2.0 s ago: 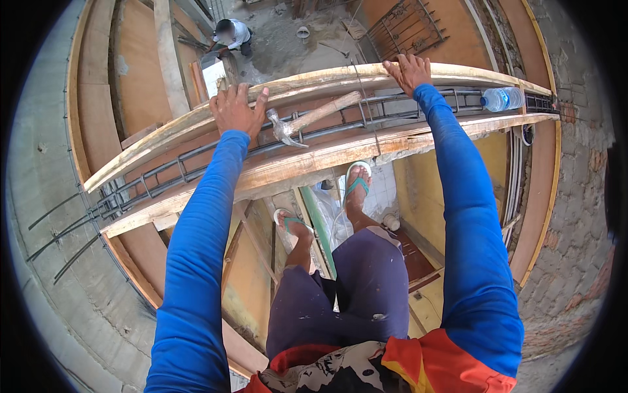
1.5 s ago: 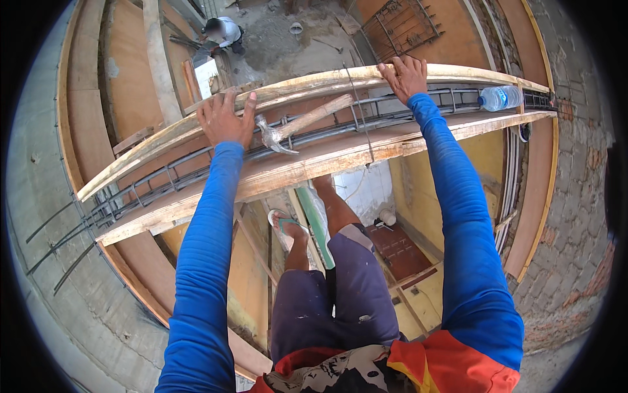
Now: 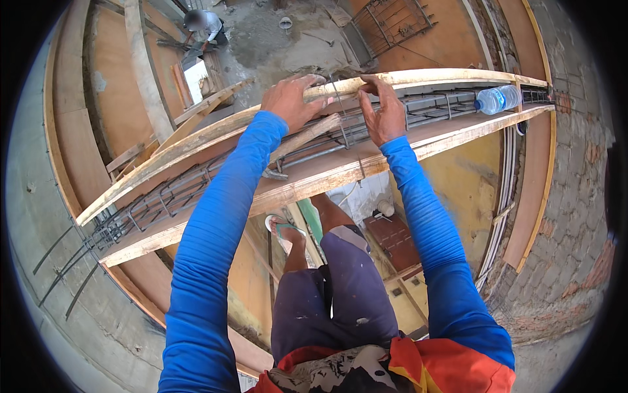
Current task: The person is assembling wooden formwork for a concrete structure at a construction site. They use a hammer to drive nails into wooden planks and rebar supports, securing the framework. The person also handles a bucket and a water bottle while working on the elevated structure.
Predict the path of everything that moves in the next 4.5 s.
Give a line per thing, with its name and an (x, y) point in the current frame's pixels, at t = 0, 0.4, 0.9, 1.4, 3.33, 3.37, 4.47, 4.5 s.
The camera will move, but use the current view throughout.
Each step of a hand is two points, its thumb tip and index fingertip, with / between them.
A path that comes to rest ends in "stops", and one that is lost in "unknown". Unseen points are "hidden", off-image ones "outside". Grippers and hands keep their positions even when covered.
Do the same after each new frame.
thin metal tie wire: (359, 165) (364, 178) (344, 169) (343, 169) (347, 170) (349, 172) stops
left hand: (327, 98)/(312, 80) (313, 131)/(303, 94) (326, 192)/(335, 167) (326, 190)/(333, 171) (327, 189)/(336, 172) (327, 189)/(337, 172) (323, 189)/(332, 172) (321, 188)/(330, 172)
right hand: (364, 93)/(367, 79) (395, 166)/(401, 162) (355, 172)/(349, 169) (358, 170)/(354, 171) (341, 201)/(337, 206) (352, 188)/(349, 195) (396, 175)/(392, 184) (409, 177)/(405, 185)

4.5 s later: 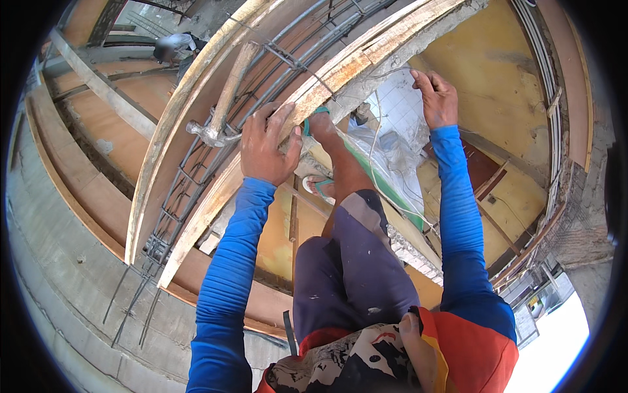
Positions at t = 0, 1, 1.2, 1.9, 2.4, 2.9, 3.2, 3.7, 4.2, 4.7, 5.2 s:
thin metal tie wire: (336, 95) (347, 91) (351, 90) (353, 81) (358, 80) (353, 88) (351, 95) (353, 96) (353, 95) (352, 92) (357, 83)
left hand: (295, 129)/(292, 105) (231, 32)/(215, 29) (242, 35)/(216, 33) (248, 40)/(218, 32) (251, 36)/(213, 31) (253, 36)/(212, 34) (256, 36)/(216, 35) (257, 38)/(217, 37) (255, 36)/(219, 36) (248, 35)/(220, 35) (247, 34)/(222, 33)
right hand: (412, 73)/(415, 87) (343, 115)/(340, 103) (360, 106)/(353, 102) (355, 96)/(360, 94) (360, 95)/(367, 99) (361, 104)/(357, 96) (360, 112)/(355, 105) (359, 113)/(354, 107) (354, 114)/(353, 108) (344, 109)/(347, 105) (342, 104)/(348, 104)

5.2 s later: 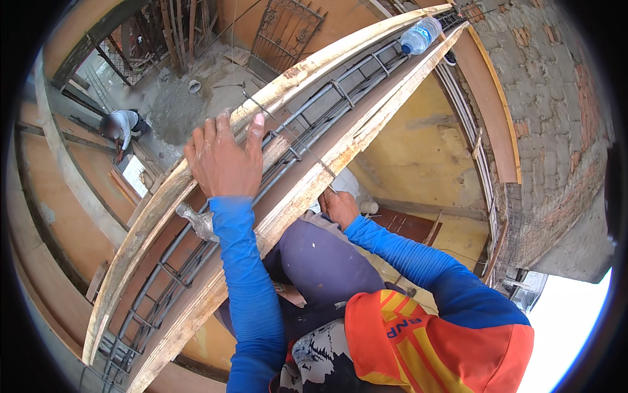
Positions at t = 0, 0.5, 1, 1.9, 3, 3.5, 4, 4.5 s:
thin metal tie wire: (331, 174) (333, 170) (332, 176) (333, 178) (330, 176) (333, 177) (314, 115) (299, 131)
left hand: (259, 118)/(223, 112) (261, 116)/(222, 111) (257, 120)/(221, 111) (257, 122)/(219, 113) (252, 120)/(222, 111) (246, 121)/(223, 111) (256, 118)/(226, 112) (260, 116)/(236, 117)
right hand: (318, 196)/(323, 195) (317, 199)/(324, 196) (337, 184)/(336, 197) (340, 178)/(336, 189) (317, 197)/(315, 214) (368, 164)/(372, 164) (297, 54)/(297, 39) (252, 95)/(243, 87)

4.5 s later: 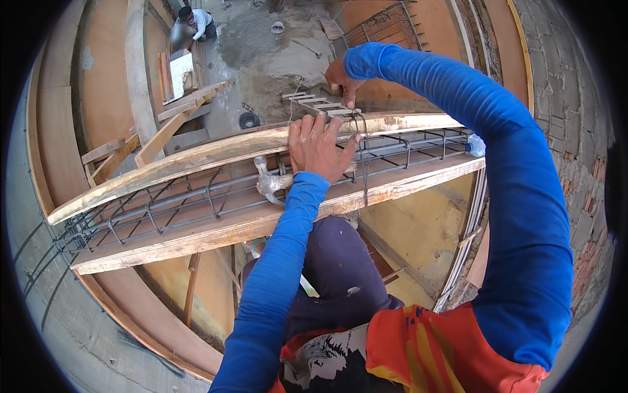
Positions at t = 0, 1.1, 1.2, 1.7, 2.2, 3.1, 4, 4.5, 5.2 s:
thin metal tie wire: (366, 157) (359, 160) (360, 153) (360, 135) (359, 132) (356, 141) (361, 184) stops
left hand: (357, 138)/(339, 122) (369, 142)/(343, 111) (368, 142)/(349, 111) (369, 144)/(338, 115) (369, 144)/(338, 121) (355, 141)/(339, 120) (253, 258)/(240, 242) (216, 279)/(202, 267) (189, 253)/(154, 232)
right hand: (355, 109)/(349, 95) (367, 126)/(374, 121) (375, 121)/(387, 121) (345, 112)/(349, 105) (378, 123)/(389, 126) (369, 121)/(374, 121) (368, 125)/(372, 126) (372, 113)/(390, 109) (324, 167)/(315, 140)

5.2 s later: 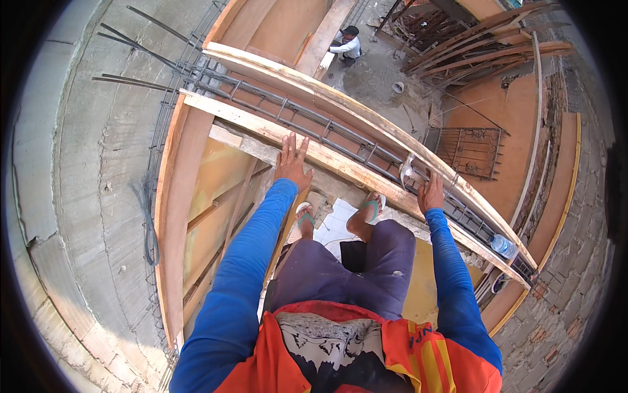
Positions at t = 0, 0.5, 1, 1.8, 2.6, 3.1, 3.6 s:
claw hammer with wooden handle: (416, 179) (417, 177) (391, 211) (376, 235) (356, 78) (321, 70) (324, 67)
left hand: (310, 170)/(307, 136) (301, 169)/(302, 137) (292, 168)/(299, 136) (298, 167)/(303, 136) (223, 109)/(209, 121) (211, 101)/(211, 122) (215, 101)/(214, 123)
right hand: (426, 186)/(432, 169) (415, 182)/(419, 168) (378, 215)/(383, 206) (363, 230)/(361, 231) (347, 83)/(350, 83) (319, 80)/(324, 78) (327, 80)/(334, 78)

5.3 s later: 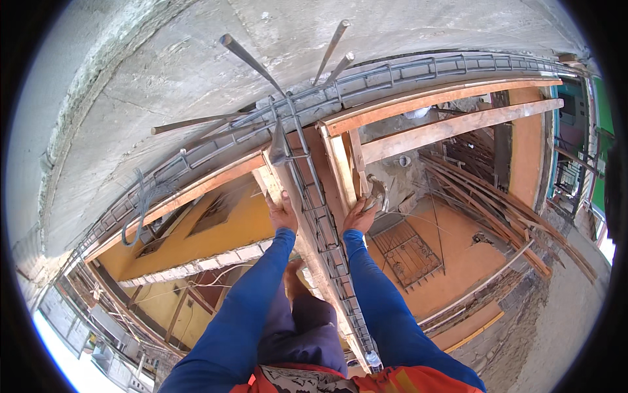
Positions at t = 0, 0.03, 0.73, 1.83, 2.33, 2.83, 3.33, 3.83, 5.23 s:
claw hammer with wooden handle: (373, 199) (374, 203) (376, 199) (368, 197) (374, 194) (390, 270) (353, 327) (300, 350) (294, 351)
left hand: (287, 192)/(268, 190) (287, 190)/(266, 188) (294, 193)/(263, 183) (282, 167)/(249, 127) (272, 54)/(277, 68) (266, 39)/(270, 69) outside/(258, 2) (336, 247)/(353, 233) (349, 267)/(376, 253)
right hand: (365, 200)/(375, 203) (365, 199)/(375, 202) (366, 198)/(379, 203) (361, 196)/(374, 199) (365, 195)/(374, 195) (383, 267)/(385, 263) (346, 329)/(348, 327) (298, 349)/(300, 348) (291, 351)/(297, 351)

